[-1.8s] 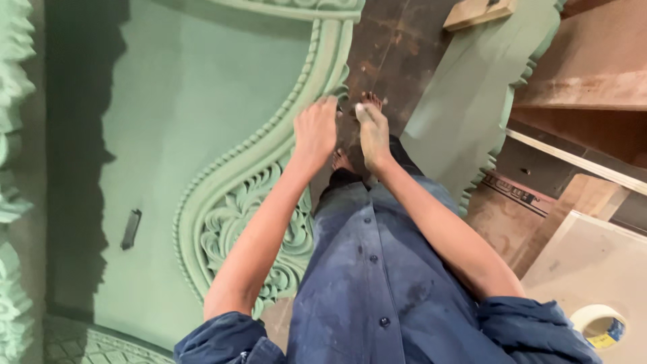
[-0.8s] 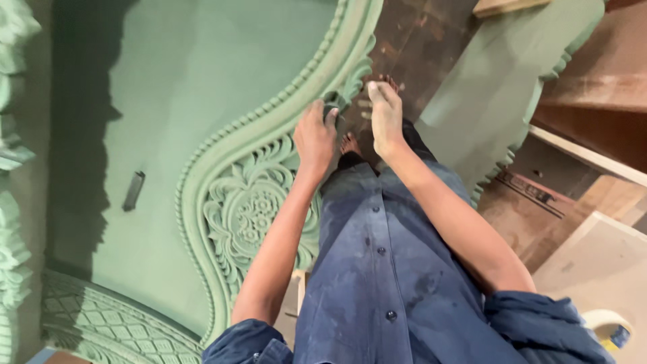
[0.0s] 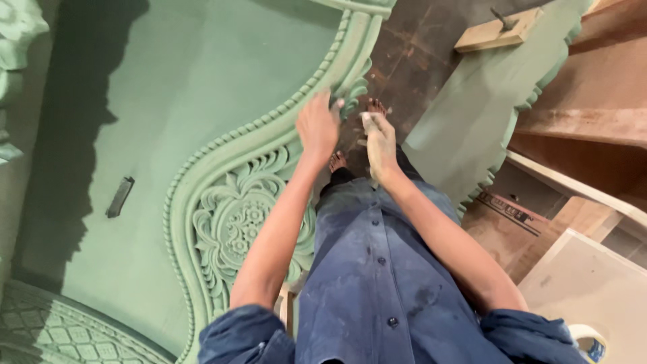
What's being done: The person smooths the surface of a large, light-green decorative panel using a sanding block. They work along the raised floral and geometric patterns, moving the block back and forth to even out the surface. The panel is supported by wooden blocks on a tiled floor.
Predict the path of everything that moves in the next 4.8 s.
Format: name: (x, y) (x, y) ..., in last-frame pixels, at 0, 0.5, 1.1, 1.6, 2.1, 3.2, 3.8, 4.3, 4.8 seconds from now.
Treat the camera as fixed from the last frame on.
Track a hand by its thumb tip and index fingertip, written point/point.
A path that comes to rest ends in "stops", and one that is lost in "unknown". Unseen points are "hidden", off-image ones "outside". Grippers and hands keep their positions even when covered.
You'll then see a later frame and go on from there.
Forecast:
dark grey sanding block: (335, 101) (339, 142) (358, 116) (354, 123) (352, 111) (327, 119) (330, 139) (337, 148) (349, 144)
left hand: (339, 103)/(328, 95) (331, 140)/(337, 139) (322, 134)/(306, 109) (324, 137)/(307, 111) (323, 145)/(307, 119) (296, 136)/(289, 113) (299, 146)/(290, 123) (301, 142)/(291, 118) (301, 157)/(290, 134)
right hand: (367, 112)/(357, 113) (343, 169)/(336, 136) (350, 132)/(341, 114) (350, 136)/(338, 119) (348, 127)/(338, 101) (335, 160)/(318, 126) (332, 158)/(316, 127) (332, 169)/(318, 131) (353, 172)/(336, 143)

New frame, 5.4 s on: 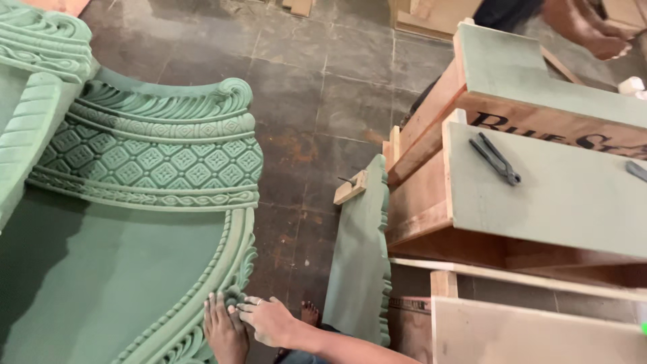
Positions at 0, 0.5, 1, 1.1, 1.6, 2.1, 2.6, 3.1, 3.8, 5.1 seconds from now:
dark grey sanding block: (246, 306) (263, 202) (262, 198) (267, 189) (279, 116) (259, 80) (256, 85) (258, 87) (256, 83) (261, 73)
left hand: (233, 309)/(219, 295) (250, 306)/(225, 296) (258, 250)/(236, 241) (262, 235)/(240, 226) (282, 140)/(261, 137) (280, 111)/(261, 109) (284, 104)/(267, 104) (283, 99)/(263, 102) (281, 97)/(261, 100) (316, 95)/(300, 111)
right hand: (260, 329)/(243, 316) (277, 213)/(254, 202) (278, 209)/(256, 200) (282, 194)/(259, 186) (296, 121)/(277, 118) (270, 81)/(257, 80) (264, 83)/(254, 84) (267, 85)/(255, 85) (265, 82)/(253, 82) (268, 72)/(255, 75)

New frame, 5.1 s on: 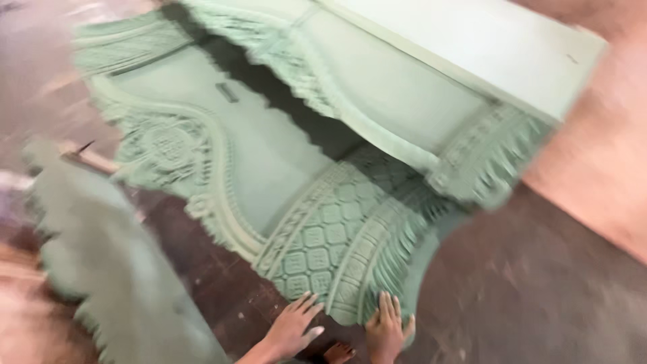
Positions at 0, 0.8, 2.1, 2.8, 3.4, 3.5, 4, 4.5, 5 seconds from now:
dark grey sanding block: (385, 302) (305, 224) (209, 159) (209, 187) (212, 203) (200, 202) (203, 203) (201, 215) (186, 216)
left hand: (320, 329)/(319, 304) (193, 261)/(186, 261) (170, 147)/(188, 132) (174, 163)/(195, 153) (175, 161)/(195, 151) (175, 161)/(195, 151) (175, 161)/(195, 150) (173, 160)/(193, 149) (175, 165)/(193, 152)
right hand: (382, 311)/(386, 295) (301, 223)/(305, 213) (203, 163)/(217, 154) (199, 189)/(218, 185) (188, 201)/(214, 195) (187, 200)/(215, 195) (191, 200)/(212, 198) (190, 219)/(205, 202) (186, 220)/(205, 207)

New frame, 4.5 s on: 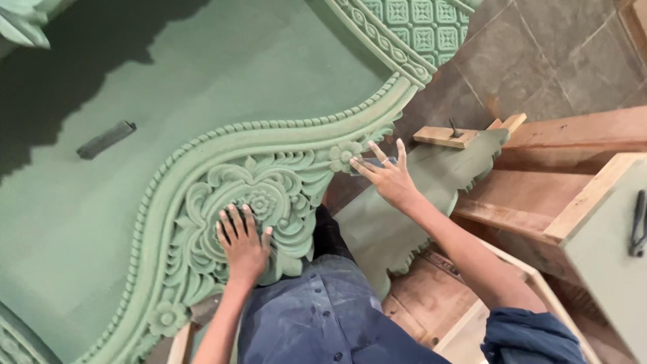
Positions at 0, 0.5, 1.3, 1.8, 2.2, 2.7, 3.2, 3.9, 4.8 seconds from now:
dark grey sanding block: (376, 163) (386, 177) (386, 149) (381, 138) (375, 156) (364, 163) (358, 164) (351, 173) (396, 178)
left hand: (271, 231)/(246, 207) (283, 224)/(255, 205) (354, 194)/(353, 170) (351, 195)/(352, 168) (342, 204)/(346, 177) (331, 207)/(339, 178) (336, 205)/(341, 178) (351, 185)/(342, 160) (369, 177)/(362, 150)
right hand: (378, 176)/(354, 162) (387, 177)/(371, 157) (386, 162)/(375, 134) (376, 164)/(373, 137) (361, 187)/(371, 152) (361, 183)/(363, 156) (356, 192)/(348, 163) (351, 195)/(343, 163) (387, 176)/(388, 161)

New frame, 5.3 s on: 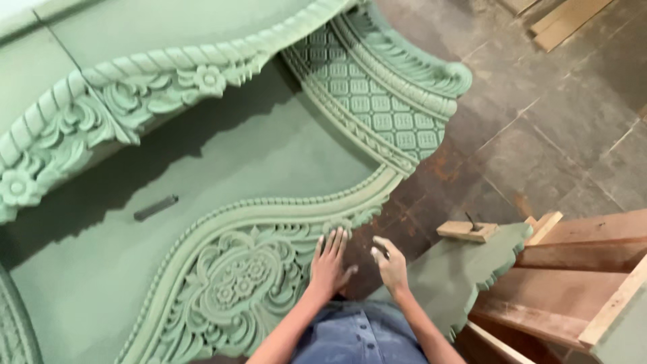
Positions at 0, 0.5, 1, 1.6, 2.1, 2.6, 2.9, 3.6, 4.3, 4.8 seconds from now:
dark grey sanding block: (382, 251) (386, 249) (369, 238) (358, 236) (348, 231) (343, 239) (343, 243) (352, 218) (345, 238) (361, 217)
left hand: (354, 260)/(347, 226) (345, 256)/(350, 229) (372, 252)/(368, 245) (340, 270)/(337, 242) (336, 269)/(331, 243) (327, 269)/(319, 249) (326, 263)/(315, 246) (319, 262)/(308, 244) (320, 263)/(306, 248) (331, 263)/(326, 239)
right hand: (374, 250)/(375, 238) (379, 248)/(379, 238) (373, 232)/(370, 229) (363, 251)/(343, 229) (353, 250)/(337, 226) (353, 262)/(330, 236) (349, 259)/(331, 235) (363, 230)/(341, 213) (347, 256)/(328, 237) (358, 242)/(342, 216)

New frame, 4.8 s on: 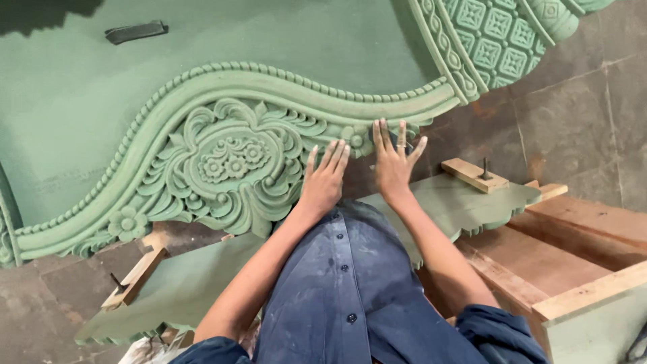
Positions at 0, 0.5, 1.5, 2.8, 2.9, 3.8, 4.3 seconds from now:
dark grey sanding block: (391, 139) (394, 146) (393, 163) (385, 141) (394, 140) (369, 129) (369, 134)
left hand: (336, 173)/(344, 145) (349, 175)/(360, 147) (351, 173)/(362, 148) (353, 174)/(362, 146) (353, 174)/(362, 147) (326, 177)/(324, 152) (334, 175)/(333, 153)
right hand: (372, 162)/(371, 127) (392, 160)/(391, 126) (392, 179)/(398, 151) (388, 145)/(393, 122) (388, 144)/(391, 121) (366, 150)/(345, 126) (364, 154)/(341, 133)

